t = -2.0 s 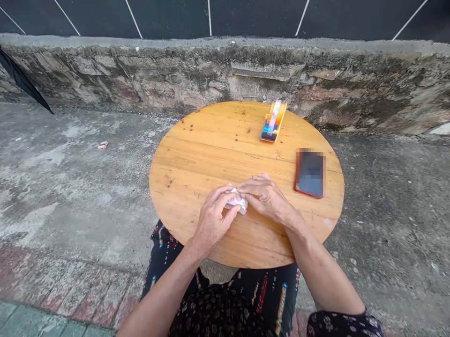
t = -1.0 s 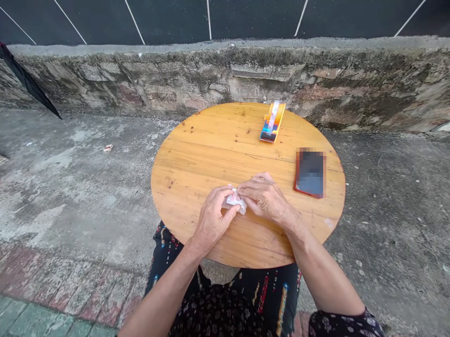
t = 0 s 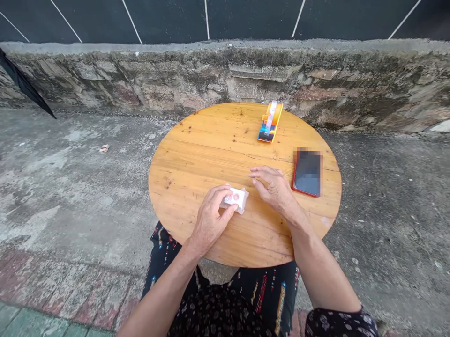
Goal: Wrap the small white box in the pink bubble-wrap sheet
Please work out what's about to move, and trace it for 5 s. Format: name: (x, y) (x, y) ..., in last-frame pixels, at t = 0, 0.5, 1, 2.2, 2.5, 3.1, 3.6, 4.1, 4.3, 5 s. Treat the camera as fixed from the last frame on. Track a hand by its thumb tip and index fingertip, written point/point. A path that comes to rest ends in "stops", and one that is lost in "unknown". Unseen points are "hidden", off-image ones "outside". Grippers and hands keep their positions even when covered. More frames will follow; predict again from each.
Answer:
left hand: (233, 205)/(235, 195) (233, 204)/(234, 196) (229, 209)/(225, 192) (225, 210)/(222, 189) (221, 211)/(218, 180) (225, 208)/(220, 176) (225, 208)/(219, 176) (228, 208)/(224, 178) (227, 210)/(225, 178) (225, 209)/(221, 179)
right hand: (255, 181)/(247, 178) (250, 188)/(239, 184) (255, 179)/(249, 175) (240, 213)/(237, 175) (236, 214)/(231, 178) (238, 209)/(233, 175) (242, 211)/(238, 174) (240, 208)/(236, 175) (242, 207)/(236, 175) (240, 213)/(237, 175)

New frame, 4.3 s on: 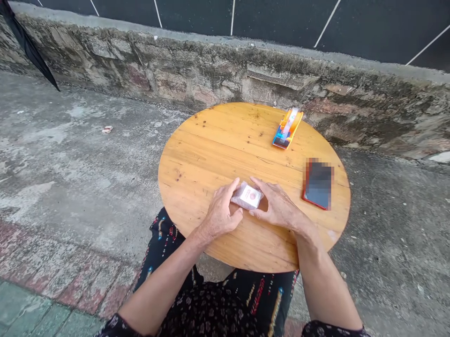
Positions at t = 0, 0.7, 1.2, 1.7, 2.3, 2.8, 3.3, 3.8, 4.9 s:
left hand: (238, 211)/(240, 179) (235, 210)/(236, 179) (237, 212)/(240, 180) (237, 211)/(240, 179) (237, 211)/(240, 180) (237, 210)/(240, 180) (237, 210)/(239, 182) (234, 205)/(233, 181) (228, 192)/(229, 178)
right hand: (252, 210)/(250, 177) (250, 216)/(252, 177) (252, 209)/(251, 178) (252, 209)/(250, 178) (251, 211)/(250, 179) (251, 211)/(250, 179) (251, 215)/(251, 179) (271, 195)/(264, 174) (270, 182)/(263, 181)

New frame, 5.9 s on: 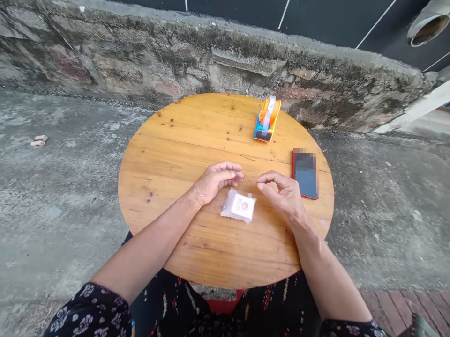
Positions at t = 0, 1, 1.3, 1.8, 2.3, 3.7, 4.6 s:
right hand: (258, 185)/(258, 185) (247, 207)/(247, 198) (246, 206)/(246, 199) (250, 197)/(249, 197) (247, 201)/(246, 200) (247, 203)/(246, 205) (247, 201)/(248, 203)

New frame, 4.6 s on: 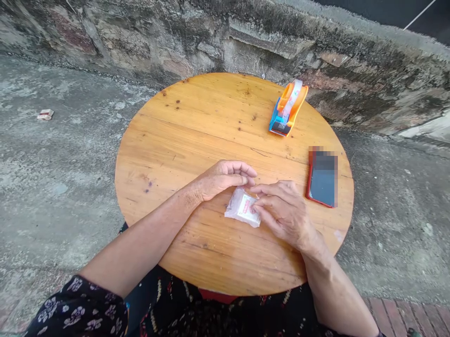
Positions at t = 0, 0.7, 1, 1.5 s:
left hand: (251, 181)/(256, 177) (251, 181)/(256, 177) (251, 184)/(256, 181) (250, 188)/(255, 189)

